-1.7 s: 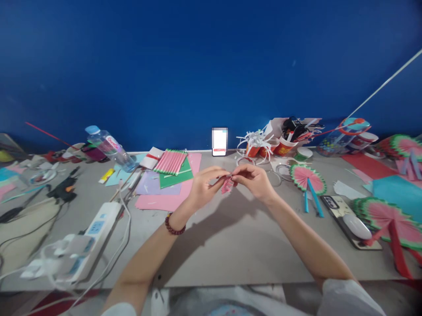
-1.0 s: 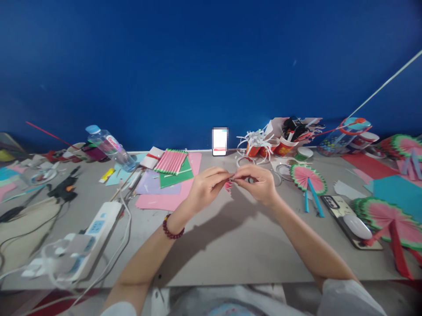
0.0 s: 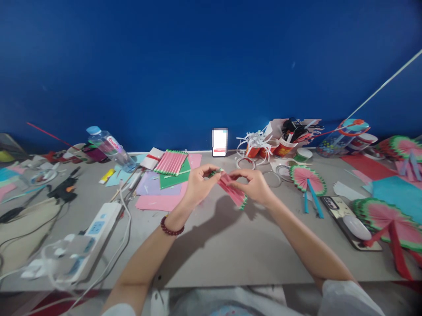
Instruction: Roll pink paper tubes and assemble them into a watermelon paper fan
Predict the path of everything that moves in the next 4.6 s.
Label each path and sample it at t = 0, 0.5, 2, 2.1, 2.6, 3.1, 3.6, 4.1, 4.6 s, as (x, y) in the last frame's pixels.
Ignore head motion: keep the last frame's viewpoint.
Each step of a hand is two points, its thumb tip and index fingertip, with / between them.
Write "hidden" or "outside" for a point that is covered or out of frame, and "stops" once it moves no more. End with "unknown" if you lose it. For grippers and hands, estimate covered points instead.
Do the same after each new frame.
pink pleated paper with green edge: (233, 190) (232, 188) (230, 183) (230, 183) (227, 186) (226, 183) (228, 184) (230, 182) (226, 178)
left hand: (224, 173)/(221, 173) (224, 173)/(221, 171) (222, 175)/(221, 173) (222, 175)/(220, 173) (224, 180)/(226, 180) (218, 176)/(218, 180) (222, 177)/(225, 182) (228, 180)/(231, 179) (226, 174)/(228, 173)
right hand: (228, 183)/(227, 179) (228, 182)/(226, 179) (232, 181)/(226, 179) (233, 181)/(227, 180) (231, 181)/(225, 185) (235, 180)/(231, 183) (232, 180)/(229, 179) (234, 177)/(233, 180) (236, 175)/(230, 173)

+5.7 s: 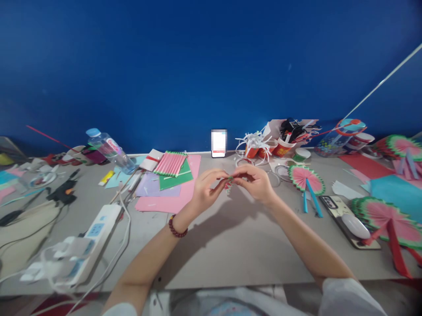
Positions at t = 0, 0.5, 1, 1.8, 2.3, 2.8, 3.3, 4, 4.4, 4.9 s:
pink pleated paper with green edge: (229, 181) (229, 182) (230, 185) (231, 188) (233, 191) (233, 191) (226, 181) (224, 184) (225, 187) (229, 185)
left hand: (226, 181)/(229, 179) (226, 181)/(230, 179) (228, 184)/(233, 182) (230, 181)/(229, 178) (226, 175)/(216, 170) (223, 175)/(219, 173) (218, 173)/(214, 171) (215, 175)/(215, 180) (220, 180)/(222, 184) (222, 182)/(226, 184)
right hand: (232, 180)/(231, 176) (234, 180)/(233, 181) (234, 183)/(235, 183) (232, 179)/(233, 179) (228, 183)/(228, 184) stops

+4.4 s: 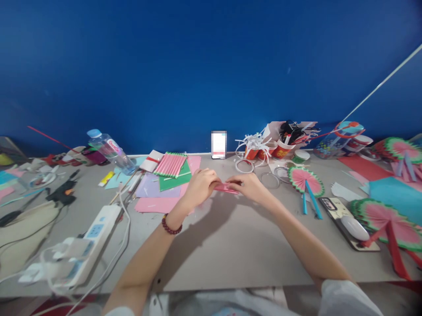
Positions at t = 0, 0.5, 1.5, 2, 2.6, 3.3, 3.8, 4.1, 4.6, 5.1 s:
pink pleated paper with green edge: (225, 188) (229, 187) (225, 183) (224, 179) (226, 188) (226, 189) (230, 188) (231, 188) (225, 186) (227, 188)
left hand: (220, 181)/(222, 185) (222, 183)/(226, 185) (227, 182)/(231, 179) (228, 182)/(229, 176) (225, 181)/(232, 178) (229, 184)/(231, 183) (232, 187)/(233, 180) (232, 187)/(235, 175) (227, 182)/(230, 181) (227, 183)/(230, 180)
right hand: (230, 184)/(226, 186) (233, 182)/(229, 187) (233, 180)/(228, 178) (235, 179)/(231, 180) (232, 182)/(231, 180) (233, 182)/(232, 183) (235, 179)/(235, 182) (237, 177)/(236, 178) (232, 189)/(233, 180) (235, 182)/(234, 179)

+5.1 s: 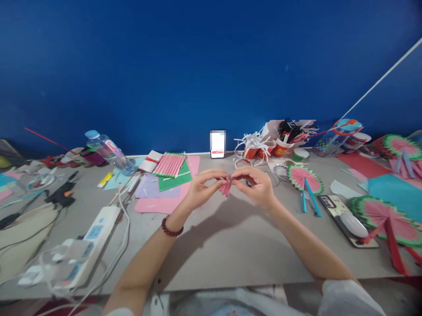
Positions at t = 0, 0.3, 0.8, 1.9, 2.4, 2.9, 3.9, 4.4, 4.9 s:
pink pleated paper with green edge: (226, 187) (222, 189) (220, 184) (227, 182) (228, 184) (227, 188) (225, 188) (222, 189) (222, 195)

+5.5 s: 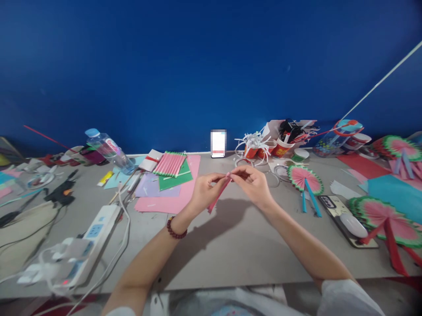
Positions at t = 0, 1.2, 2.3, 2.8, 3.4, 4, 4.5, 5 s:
pink pleated paper with green edge: (219, 194) (228, 190) (227, 193) (226, 193) (222, 195) (225, 195) stops
left hand: (229, 178)/(231, 179) (228, 181)/(231, 176) (230, 181)/(231, 179) (229, 180)/(230, 179) (228, 178)/(231, 177) (233, 181)/(236, 185) (236, 183)/(239, 183) (234, 182)/(238, 188)

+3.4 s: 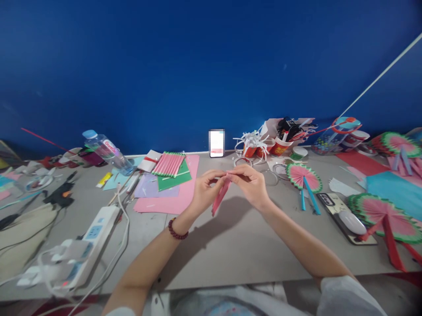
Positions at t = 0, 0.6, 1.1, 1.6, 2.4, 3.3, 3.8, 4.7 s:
pink pleated paper with green edge: (220, 195) (223, 195) (226, 195) (225, 194) (228, 188) (231, 183) (232, 183) (231, 179)
left hand: (226, 177)/(228, 177) (231, 180)/(234, 185) (234, 182)/(237, 183) (231, 181)/(236, 187) (232, 181)/(236, 187) (236, 182)/(238, 183) (235, 181)/(237, 184) (232, 180)/(237, 177)
right hand: (229, 177)/(228, 174) (232, 172)/(233, 173) (233, 170)/(236, 172) (234, 169)/(236, 172) (235, 168)/(237, 170) (242, 162)/(244, 166) (244, 161)/(245, 166) (242, 162)/(243, 163)

